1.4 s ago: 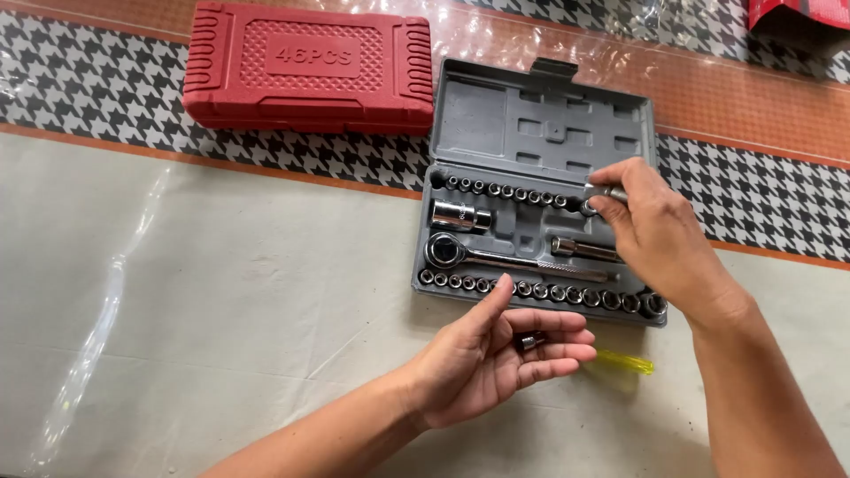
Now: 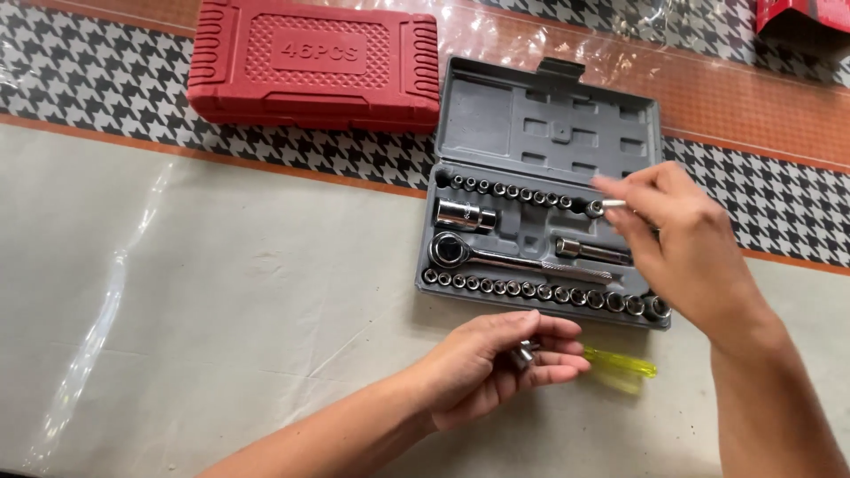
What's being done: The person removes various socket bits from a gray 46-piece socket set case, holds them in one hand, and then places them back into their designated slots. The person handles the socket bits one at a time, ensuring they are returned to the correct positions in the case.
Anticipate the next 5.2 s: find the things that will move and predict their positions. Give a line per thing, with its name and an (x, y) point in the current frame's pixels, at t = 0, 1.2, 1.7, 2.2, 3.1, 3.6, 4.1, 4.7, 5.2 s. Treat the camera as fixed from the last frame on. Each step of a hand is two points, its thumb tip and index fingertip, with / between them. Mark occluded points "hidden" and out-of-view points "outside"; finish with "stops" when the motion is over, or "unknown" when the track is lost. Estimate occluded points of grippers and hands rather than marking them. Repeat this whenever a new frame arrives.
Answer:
small chrome socket: (614, 204) (610, 175) (595, 197) (583, 201) (581, 201) (585, 208) stops
left hand: (538, 315)/(574, 334) (542, 318)/(575, 336) (543, 319)/(575, 337) (542, 317)/(574, 338) (543, 318)/(575, 339) (545, 319)/(577, 340) (559, 355)/(579, 353) (514, 279)/(586, 307) (533, 318)/(589, 357)
right hand: (615, 212)/(597, 177) (617, 179)/(619, 167) (586, 213)/(585, 173) (582, 218)/(589, 164) (584, 207)/(592, 213) (615, 194)/(582, 197) (592, 258)/(581, 242) (609, 300)/(600, 269) (529, 394)/(528, 387)

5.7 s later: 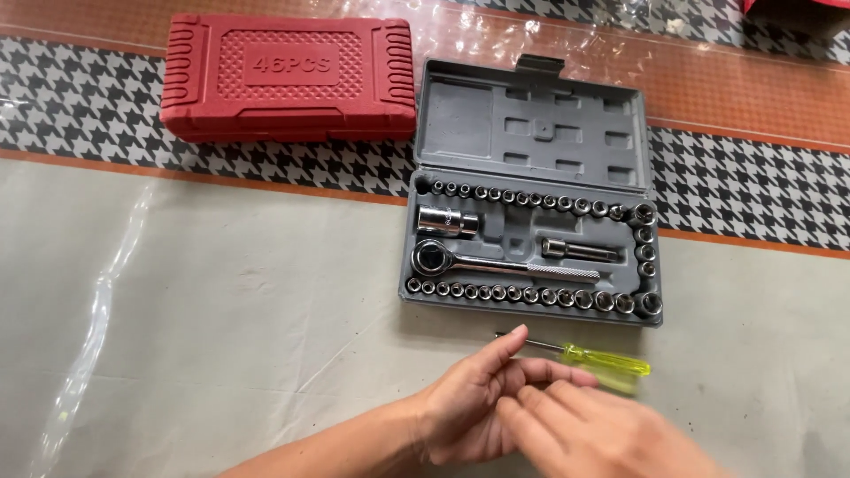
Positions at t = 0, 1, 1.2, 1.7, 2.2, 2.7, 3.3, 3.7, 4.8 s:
wide chrome socket: hidden (682, 234) (673, 226) (648, 243) (657, 235) (659, 260) (701, 295) (625, 349) (658, 314)
short stepped chrome socket: hidden (549, 402) (548, 400) (544, 400) (546, 399) (539, 397) (532, 379) hidden hidden
wide chrome socket: (624, 304) (624, 304) (624, 304) (624, 304) (624, 304) (624, 304) (630, 306) (561, 356) (516, 358)
left hand: (527, 332)/(593, 385) (533, 331)/(599, 392) (538, 336)/(596, 390) (536, 334)/(593, 389) (541, 339)/(593, 388) (534, 334)/(589, 383) (538, 337)/(575, 359) (551, 364)/(574, 354) (515, 358)/(516, 348)
right hand: (529, 434)/(507, 398) (680, 247)/(676, 218) (672, 255)/(659, 211) (650, 269)/(632, 226) (655, 264)/(642, 218) (641, 287)/(624, 266) (644, 321)/(645, 301) (582, 370)/(562, 336) (649, 330)/(659, 315)

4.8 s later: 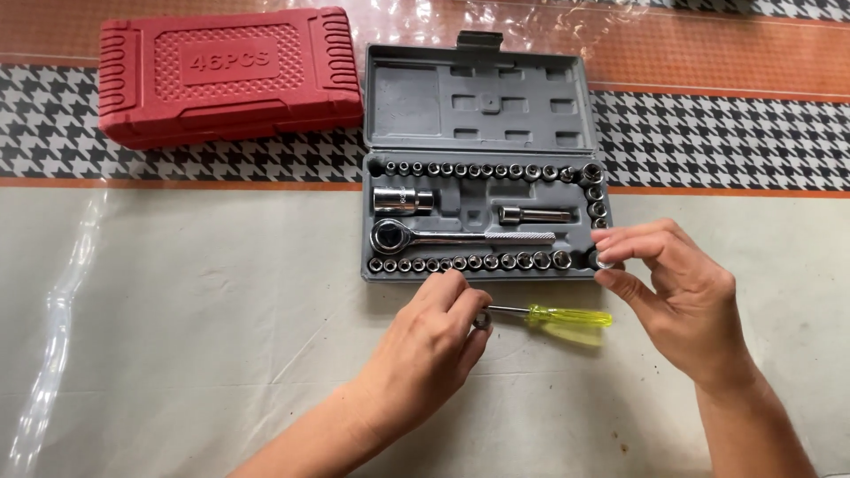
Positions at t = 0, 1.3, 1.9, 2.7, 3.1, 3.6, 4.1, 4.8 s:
wide chrome socket: (607, 259) (580, 257) (632, 266) hidden hidden (536, 334) hidden hidden
wide chrome socket: (481, 320) (481, 315) (485, 317) (482, 338) hidden hidden hidden hidden
wide chrome socket: (562, 260) (562, 260) (562, 260) (565, 306) (504, 332) (492, 332) (494, 345) (573, 261)
left hand: (480, 321)/(481, 310) (487, 327)/(482, 307) (505, 337)/(475, 316) (523, 359)/(510, 287) (511, 342)/(503, 311) (504, 337)/(463, 341) (507, 349)/(461, 345) (505, 336)/(471, 337)
right hand: (601, 277)/(608, 260) (582, 266)/(584, 251) (583, 272)/(581, 260) (585, 300)/(565, 298) (536, 320)/(506, 309) (525, 357)/(537, 296) (489, 368)/(495, 329) (610, 255)/(603, 235)

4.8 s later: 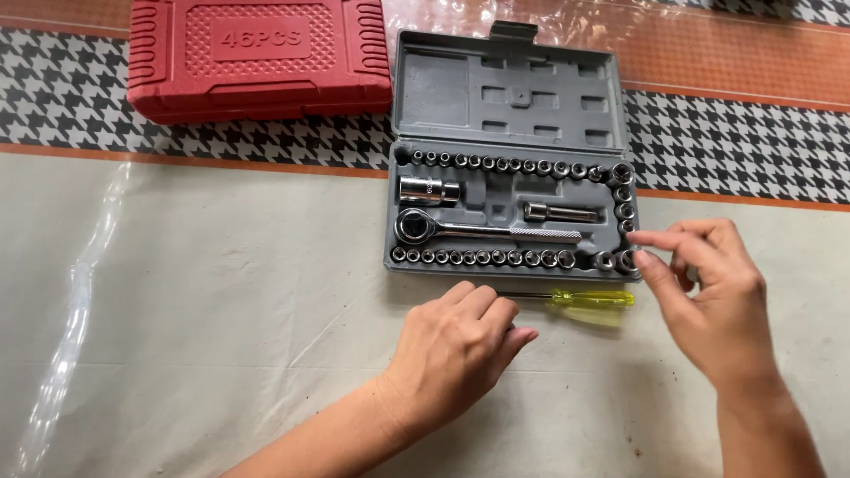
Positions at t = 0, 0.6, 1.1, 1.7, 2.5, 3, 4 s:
wide chrome socket: hidden (621, 273) (585, 254) (577, 264) stops
wide chrome socket: hidden hidden (507, 328) (506, 328) (509, 326) (523, 333) (500, 286)
left hand: (530, 332)/(495, 331) (520, 335)/(488, 330) (521, 344)/(486, 332) (518, 350)/(484, 333) (507, 338)/(488, 330) (534, 353)/(513, 331) (487, 267)/(513, 299)
right hand: (642, 256)/(636, 235) (630, 289)/(612, 263) (596, 263)/(591, 241) (631, 247)/(617, 236) (568, 264)/(571, 238) (571, 257)/(578, 244) (589, 272)/(594, 234)

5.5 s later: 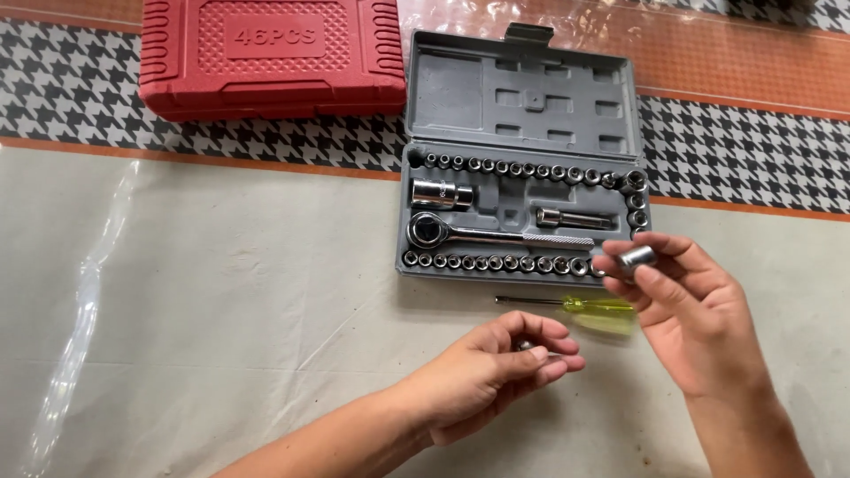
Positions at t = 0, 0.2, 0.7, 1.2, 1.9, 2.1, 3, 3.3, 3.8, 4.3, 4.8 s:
short stepped chrome socket: (525, 347) hidden hidden hidden hidden hidden hidden (405, 257) stops
medium chrome socket: (636, 258) (636, 257) hidden hidden (651, 194) (655, 196) (677, 202) (592, 314) (654, 232) (642, 240) (646, 235)
narrow chrome socket: (410, 258) (410, 258) (410, 258) (461, 232) (550, 187) (552, 188) (576, 185) (562, 215) (542, 260) (524, 300) hidden
left hand: (545, 351)/(558, 339) (542, 334)/(564, 347) (406, 201)/(411, 219) (364, 196)/(376, 177) (362, 276)/(381, 288) (376, 269)/(384, 288) (441, 242)/(452, 232) (513, 274)/(534, 335) (515, 281)/(543, 288) (488, 227)/(553, 249) (567, 276)/(571, 275)
right hand: (642, 276)/(636, 243) (647, 270)/(629, 229) (469, 294)/(459, 283) (394, 255)/(406, 251) (566, 178)/(575, 177) (571, 179)/(580, 177) (595, 187)/(602, 177) (528, 341)/(511, 299) (661, 247)/(648, 208) (652, 250)/(625, 218) (657, 253)/(636, 218)

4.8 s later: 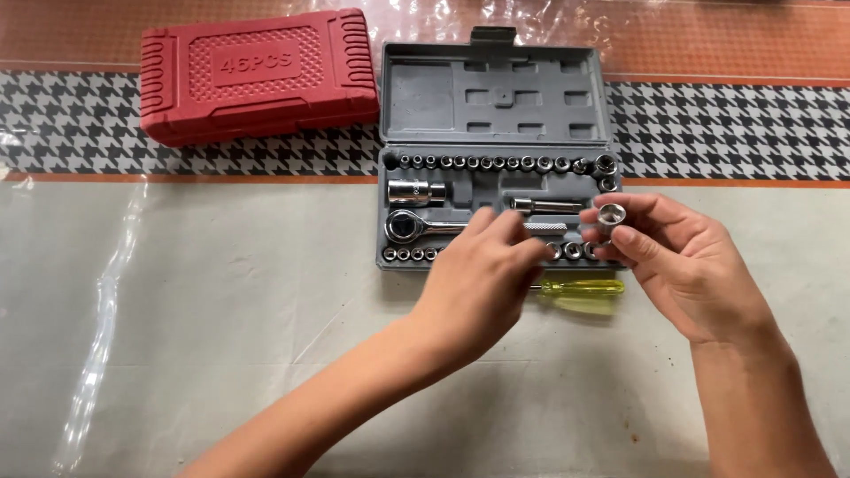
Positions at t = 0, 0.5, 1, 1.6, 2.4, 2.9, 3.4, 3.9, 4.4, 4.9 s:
medium chrome socket: (611, 218) (602, 226) (615, 215) (653, 196) hidden hidden (607, 152) (584, 153) (579, 162) (575, 160)
medium chrome socket: hidden hidden hidden (529, 251) (453, 260) (442, 285) (446, 280) (450, 276) hidden hidden
medium chrome socket: (580, 165) (580, 165) (580, 165) (580, 165) (557, 213) (497, 254) (491, 253) (495, 251) stops
left hand: (537, 263)/(542, 261) (541, 268)/(531, 255) (532, 256)/(519, 255) (521, 247)/(519, 246) (506, 261)/(503, 237) (495, 263)/(491, 243) (504, 268)/(494, 242) (511, 270)/(497, 254) stops
right hand: (621, 234)/(601, 203) (605, 244)/(607, 208) (618, 229)/(619, 195) (660, 201)/(652, 179) (580, 204)/(566, 210) (512, 252)/(490, 244) (582, 168)/(591, 136) (572, 170)/(579, 134) (574, 181)/(575, 144) (576, 167)/(575, 169)

